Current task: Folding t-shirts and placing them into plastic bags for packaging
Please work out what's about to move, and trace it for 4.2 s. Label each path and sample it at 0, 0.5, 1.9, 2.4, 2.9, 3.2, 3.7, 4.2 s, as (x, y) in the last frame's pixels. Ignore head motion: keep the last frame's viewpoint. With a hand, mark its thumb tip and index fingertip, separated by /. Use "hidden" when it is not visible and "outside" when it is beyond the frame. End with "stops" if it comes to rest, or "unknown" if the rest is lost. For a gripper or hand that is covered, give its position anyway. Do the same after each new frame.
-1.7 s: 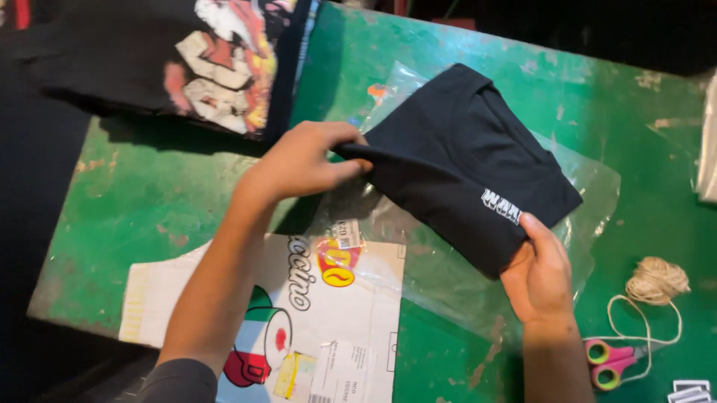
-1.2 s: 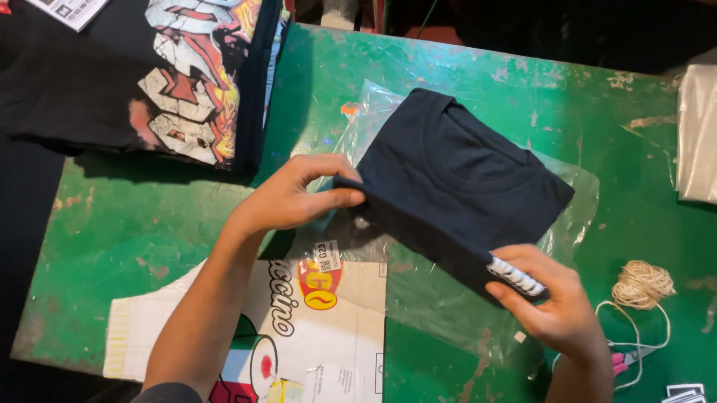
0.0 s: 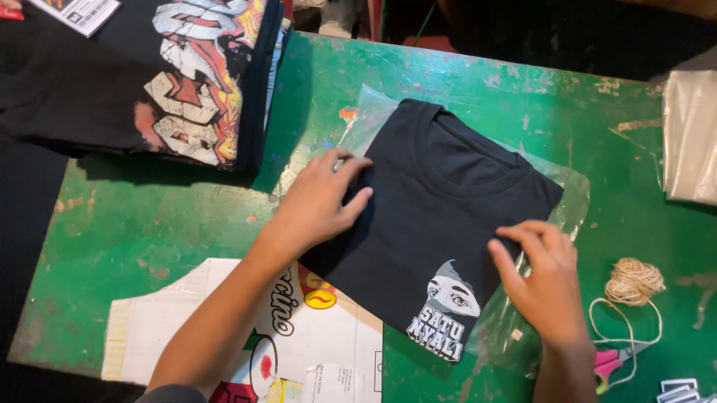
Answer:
black t-shirt with white masked face print: (426, 224) (427, 224) (419, 248) (414, 249) (416, 250) (415, 252) (420, 240) (417, 245)
left hand: (370, 194)/(369, 165) (377, 191)/(356, 180) (367, 173)/(360, 130) (382, 157)/(382, 133) (364, 173)/(374, 165) (361, 175)/(372, 168) (366, 132)/(370, 111) (367, 162)/(370, 133)
right hand: (495, 249)/(501, 229) (525, 225)/(561, 209) (484, 189)/(503, 154) (507, 193)/(520, 156) (514, 201)/(525, 182) (522, 203)/(511, 207) (532, 189)/(534, 171) (521, 193)/(505, 178)

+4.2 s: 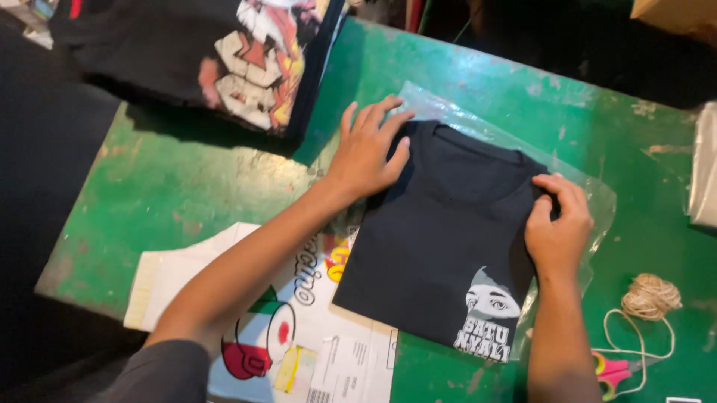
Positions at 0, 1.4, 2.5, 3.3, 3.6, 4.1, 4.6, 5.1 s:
black t-shirt with white masked face print: (443, 237) (468, 186) (462, 184) (464, 183) (459, 176) (463, 177) (467, 183) (464, 186)
left hand: (407, 150)/(414, 122) (424, 107)/(423, 85) (424, 146)/(421, 108) (351, 118)/(343, 140) (400, 152)/(368, 96) (399, 158)/(374, 106) (470, 171)/(475, 139) (387, 118)/(399, 98)
right hand: (549, 200)/(535, 183) (553, 184)/(585, 162) (496, 187)/(528, 154) (423, 118)/(427, 117) (427, 117)/(441, 88) (439, 142)/(469, 106) (464, 189)/(472, 158) (565, 190)/(569, 169)

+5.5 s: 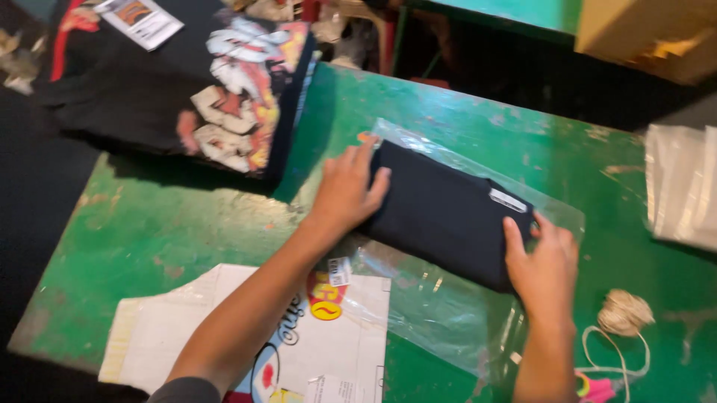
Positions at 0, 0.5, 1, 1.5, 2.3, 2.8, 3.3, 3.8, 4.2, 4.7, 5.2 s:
black t-shirt with white masked face print: (445, 215) (439, 210) (455, 248) (450, 251) (426, 244) (401, 248) (355, 194) (171, 68) (167, 65) (165, 80) (165, 80)
left hand: (385, 173)/(376, 137) (391, 189)/(389, 174) (379, 292)/(378, 231) (439, 267)/(423, 209) (338, 154)/(377, 177) (352, 210)/(332, 146) (260, 162)/(271, 105) outside (57, 6)/outside (292, 293)/(295, 248) (333, 245)/(328, 209)
right hand: (504, 222)/(534, 214) (499, 215)/(516, 199) (545, 195)/(553, 183) (475, 231)/(506, 228) (408, 232)/(407, 192) (484, 242)/(508, 246) (492, 184)/(517, 174) (303, 75)/(318, 57) (284, 145)/(311, 105) (407, 294)/(419, 256) (405, 307)/(422, 264)

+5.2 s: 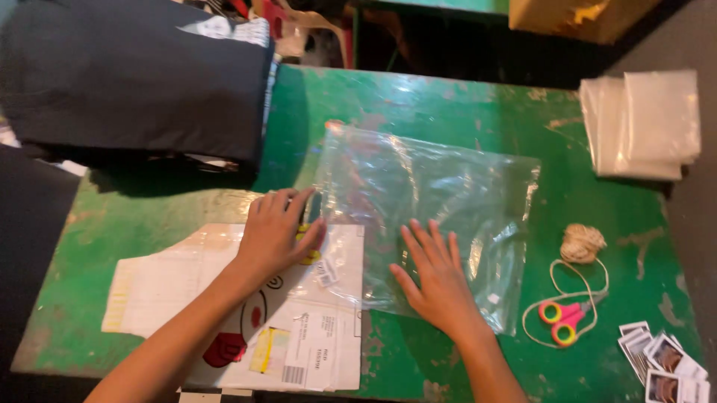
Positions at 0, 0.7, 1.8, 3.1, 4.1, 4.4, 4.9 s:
clear plastic bag with white label: (423, 226) (407, 226) (406, 229) (433, 164) (389, 254) (411, 260) (410, 267)
left hand: (319, 225)/(310, 193) (305, 202)/(312, 181) (290, 213)/(302, 196) (325, 176)/(328, 146) (282, 204)/(292, 194) (339, 222)/(327, 188) (376, 181)/(378, 153)
right hand: (393, 271)/(402, 230) (500, 230)/(521, 210) (541, 210)/(545, 190) (500, 98)/(499, 92) (449, 377)/(437, 348) (448, 241)/(448, 222) (475, 224)/(481, 219)

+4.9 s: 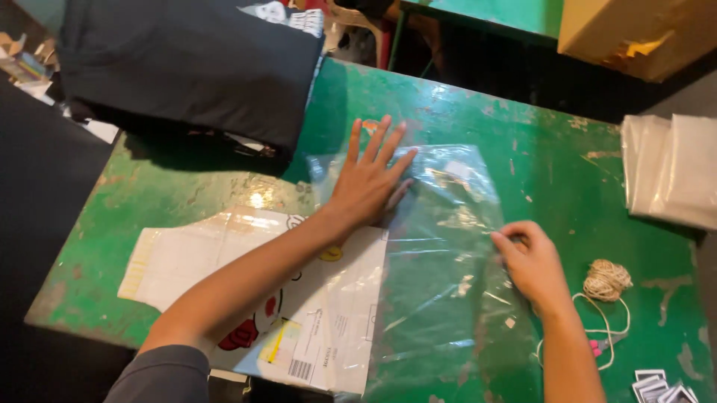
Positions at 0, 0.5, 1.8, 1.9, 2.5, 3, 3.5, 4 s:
clear plastic bag with white label: (426, 274) (423, 262) (436, 235) (440, 233) (438, 224) (437, 214) stops
left hand: (406, 183)/(413, 155) (322, 251)/(354, 230) (337, 200)/(327, 219) (345, 196)/(339, 214) (358, 193)/(343, 213) (353, 188)/(362, 169) (367, 136)/(368, 149) (377, 144)/(375, 131)
right hand: (497, 240)/(504, 236) (516, 279)/(502, 270) (517, 279)/(508, 280) (513, 277)/(515, 261) (524, 266)/(516, 274) (508, 267)/(518, 241) (530, 227)/(510, 244) (521, 232)/(522, 231)

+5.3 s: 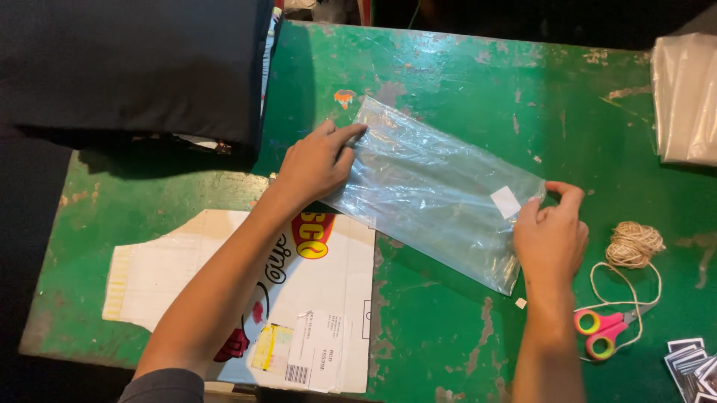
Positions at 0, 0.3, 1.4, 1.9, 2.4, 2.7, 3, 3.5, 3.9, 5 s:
clear plastic bag with white label: (435, 196) (438, 194) (439, 185) (438, 172) (448, 160) (433, 157) (450, 214) (461, 210) (487, 192) (466, 181)
left hand: (346, 148)/(363, 126) (351, 156)/(362, 125) (381, 150)/(379, 114) (351, 137)/(346, 99) (327, 139)/(337, 101) (355, 137)/(314, 77) (400, 187)/(408, 166) (397, 189)/(397, 184) (403, 182)/(392, 189) (408, 184)/(396, 183)
right hand: (538, 202)/(550, 190) (535, 201)/(554, 195) (465, 195)/(493, 166) (399, 228)/(400, 199) (449, 201)/(441, 188) (472, 208)/(460, 195) (522, 248)/(510, 231) (491, 279)/(490, 264) (517, 243)/(504, 269) (439, 175)/(460, 144)

